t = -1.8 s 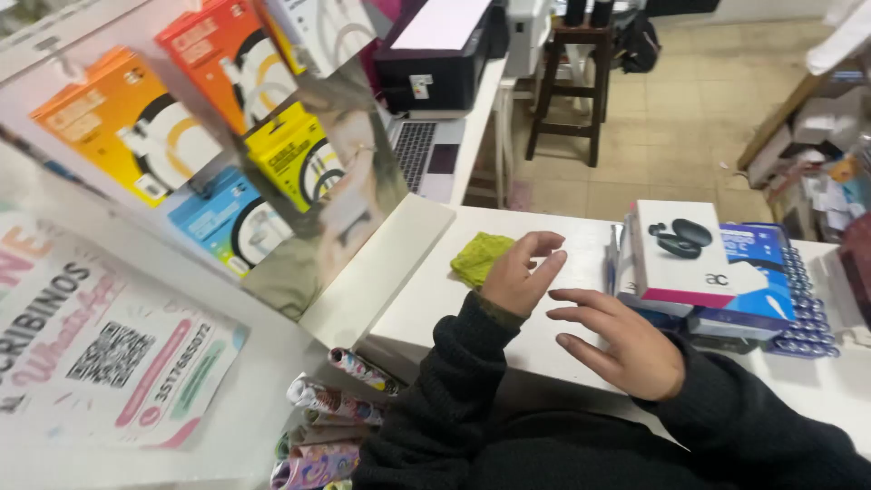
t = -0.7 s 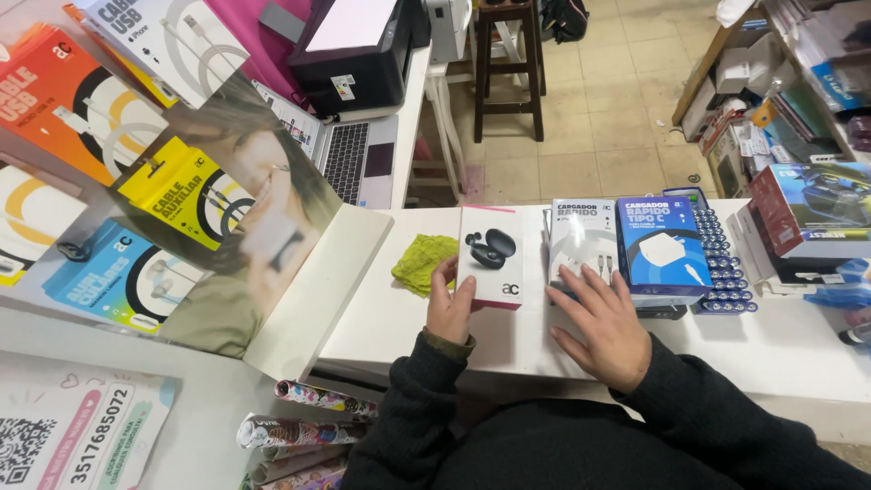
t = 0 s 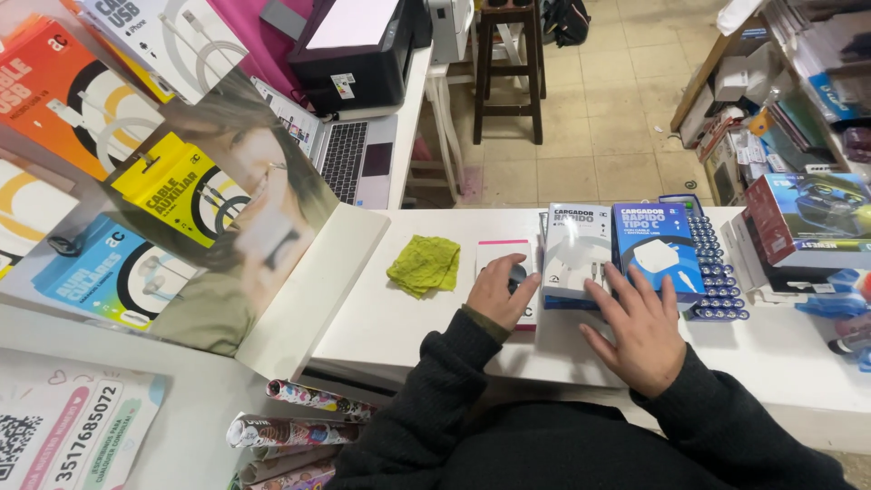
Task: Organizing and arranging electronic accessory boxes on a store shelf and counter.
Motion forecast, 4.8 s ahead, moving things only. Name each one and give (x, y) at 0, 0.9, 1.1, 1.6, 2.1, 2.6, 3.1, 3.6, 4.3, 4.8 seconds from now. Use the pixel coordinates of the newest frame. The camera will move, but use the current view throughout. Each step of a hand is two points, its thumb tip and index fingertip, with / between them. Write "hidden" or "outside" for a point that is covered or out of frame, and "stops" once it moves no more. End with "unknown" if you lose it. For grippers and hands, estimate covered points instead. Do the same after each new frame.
white and pink earbuds box: (505, 279) (463, 308) (463, 308) (463, 308) (463, 308) hidden hidden hidden hidden hidden
white iPhone fast charger box: (577, 250) (488, 251) (434, 276) (307, 314) (288, 306) (318, 258) (321, 144) (303, 123) (309, 104) (310, 104)
left hand: (535, 280)/(519, 257) (453, 308)/(440, 274) (415, 322)/(397, 290) (292, 340)/(277, 331) (177, 311)/(169, 319) (220, 309)/(241, 316) (298, 205)/(263, 182) (290, 184)/(247, 162) (298, 192)/(257, 169) (299, 192)/(263, 172)
right hand: (586, 330)/(591, 283) (487, 310)/(495, 247) (433, 328)/(433, 266) (295, 335)/(288, 300) (261, 317)/(252, 299) (301, 261)/(295, 250) (316, 145)/(309, 130) (294, 115)/(284, 101) (287, 83)/(289, 79) (285, 79)/(289, 76)

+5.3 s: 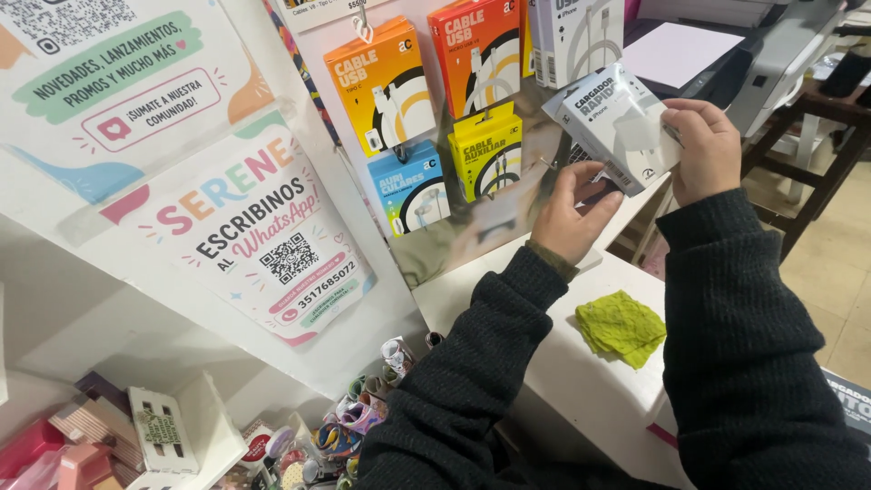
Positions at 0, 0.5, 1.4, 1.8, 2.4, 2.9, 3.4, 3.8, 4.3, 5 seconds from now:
white iPhone fast charger box: (616, 128) (626, 123) (614, 120) (617, 125) (634, 120) (634, 114) (624, 113) (631, 111) (633, 106) (597, 135)
left hand: (615, 197)/(591, 165) (642, 210)/(636, 182) (633, 210)/(628, 185) (629, 216)/(625, 190) (578, 139)/(552, 89) (571, 136)/(551, 87) (567, 129)/(544, 86) (573, 118)/(550, 87) (573, 106)/(563, 87) (555, 159)/(549, 140)
right hand: (675, 112)/(665, 104) (687, 102)/(670, 91) (674, 104)/(662, 99) (675, 111)/(666, 106) (693, 106)/(668, 103) (700, 102)/(676, 94) (695, 100)/(666, 99) (693, 104)/(661, 96) (682, 112)/(654, 96) (645, 134)/(622, 124)

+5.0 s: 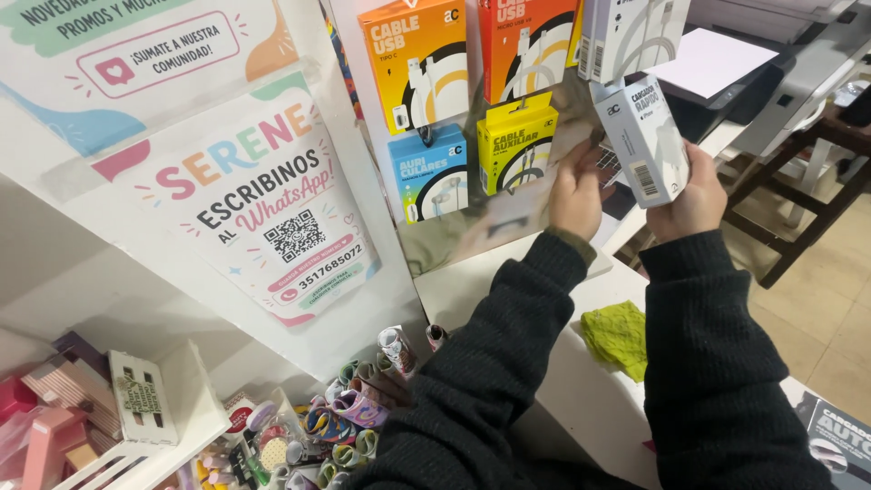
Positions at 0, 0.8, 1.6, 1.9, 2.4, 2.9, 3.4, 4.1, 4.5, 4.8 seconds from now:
white iPhone fast charger box: (642, 140) (602, 139) (604, 136) (607, 134) (620, 134) (621, 137) (614, 141) (602, 139) stops
left hand: (594, 161)/(588, 140) (562, 241)/(559, 228) (560, 245)/(557, 234) (579, 209)/(570, 187) (588, 192)/(591, 158) (596, 200)/(597, 168) (573, 222)/(558, 196) (577, 270)/(567, 246) (676, 347)/(686, 313) (755, 438)/(779, 418)
right hand: (695, 144)/(670, 131) (642, 163)/(631, 158) (618, 170)/(612, 163) (623, 171)/(614, 162) (643, 172)/(629, 165) (636, 176)/(624, 167) (631, 190)/(634, 172) (593, 260)/(602, 240) (686, 376)/(695, 340) outside/(770, 473)

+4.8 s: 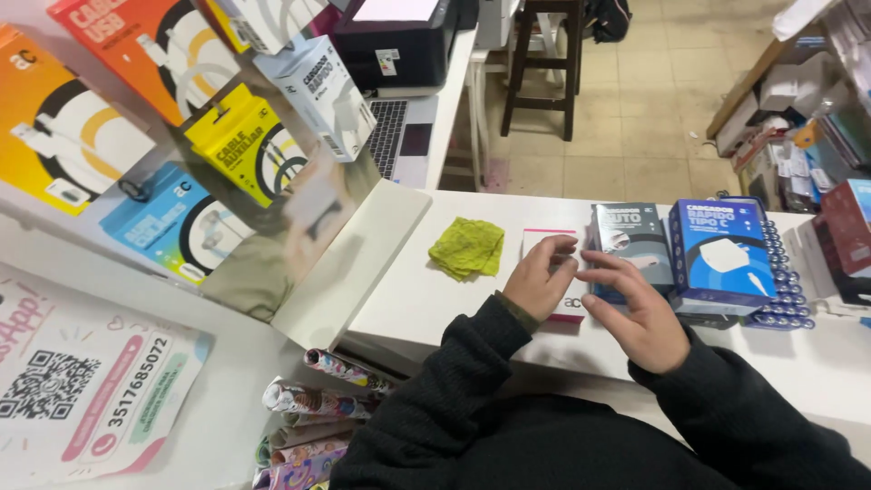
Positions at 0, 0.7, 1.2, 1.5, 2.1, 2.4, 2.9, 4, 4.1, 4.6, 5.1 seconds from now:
dark gray car charger box: (631, 245) (631, 245) (625, 240) (625, 241) (626, 236) (569, 247) (346, 307) (294, 275) (290, 277) (292, 281) (258, 275)
left hand: (566, 262)/(572, 237) (621, 258)/(616, 244) (623, 268)/(578, 221) (618, 259)/(572, 226) (617, 251)/(576, 226) (549, 281)/(535, 244) (353, 333)/(329, 303) (205, 263)/(222, 256) (192, 271)/(217, 258) (241, 278)/(235, 271) (257, 285)/(220, 280)
right hand: (590, 305)/(580, 280) (689, 284)/(751, 227) (644, 311)/(660, 269) (617, 326)/(626, 281) (625, 333)/(627, 296) (585, 312)/(604, 254) (383, 324)/(355, 269) (320, 267)/(306, 240) (315, 265)/(301, 238) (328, 283)/(316, 260) (374, 342)/(355, 321)

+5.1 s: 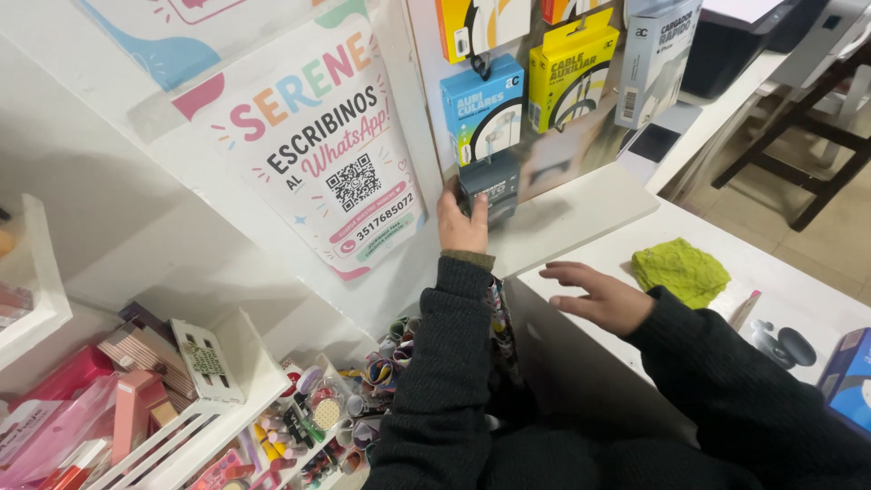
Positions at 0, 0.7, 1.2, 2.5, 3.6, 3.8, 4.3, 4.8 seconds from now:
small blue type-C charger box: (851, 381) (851, 381) (851, 381) (849, 379) (834, 409) (835, 413) (841, 408) (856, 412)
left hand: (485, 197)/(457, 176) (611, 256)/(582, 211) (686, 297)/(663, 247) (786, 441)/(843, 390) (824, 430)/(848, 377) (819, 429)/(800, 398) (833, 437)/(803, 399) (861, 437)/(834, 398)
right hand: (556, 305)/(544, 276) (655, 382)/(631, 340) (689, 403)/(673, 359) (831, 476)/(832, 419) (819, 465)/(847, 426) (844, 467)/outside (859, 483)/outside outside

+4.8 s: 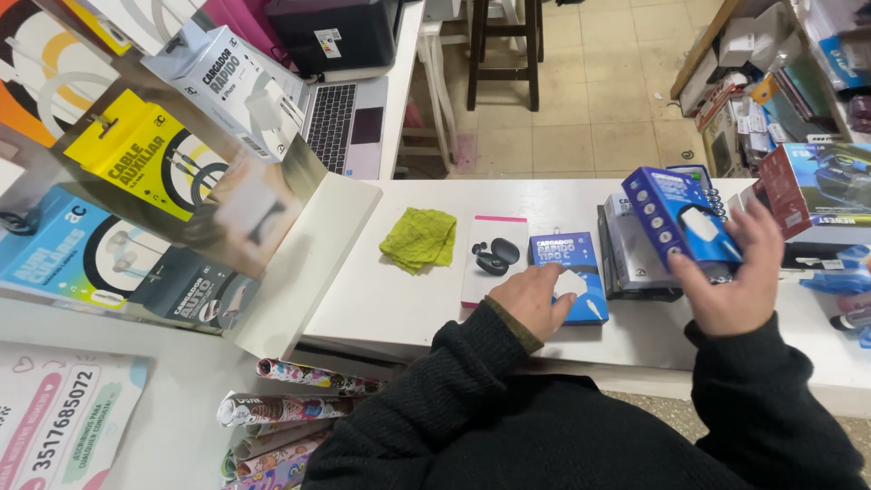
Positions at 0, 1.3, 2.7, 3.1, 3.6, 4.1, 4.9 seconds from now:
small blue type-C charger box: (568, 276) (558, 310) (559, 269) (563, 264) (551, 248) (443, 296) (264, 335)
large blue type-C charger box: (685, 223) (586, 263) (687, 211) (664, 214) (660, 233) (660, 233) hidden
left hand: (572, 299)/(551, 276) (550, 285)/(539, 247) (592, 338)/(601, 310) (594, 313)/(588, 274) (572, 315)/(583, 303) (417, 309)/(369, 269) (213, 319)/(214, 308)
right hand: (677, 259)/(736, 210) (582, 313)/(605, 268) (695, 249)/(724, 217) (652, 262)/(683, 221) (616, 283)/(591, 246) (491, 303)/(468, 274) (294, 330)/(280, 314)

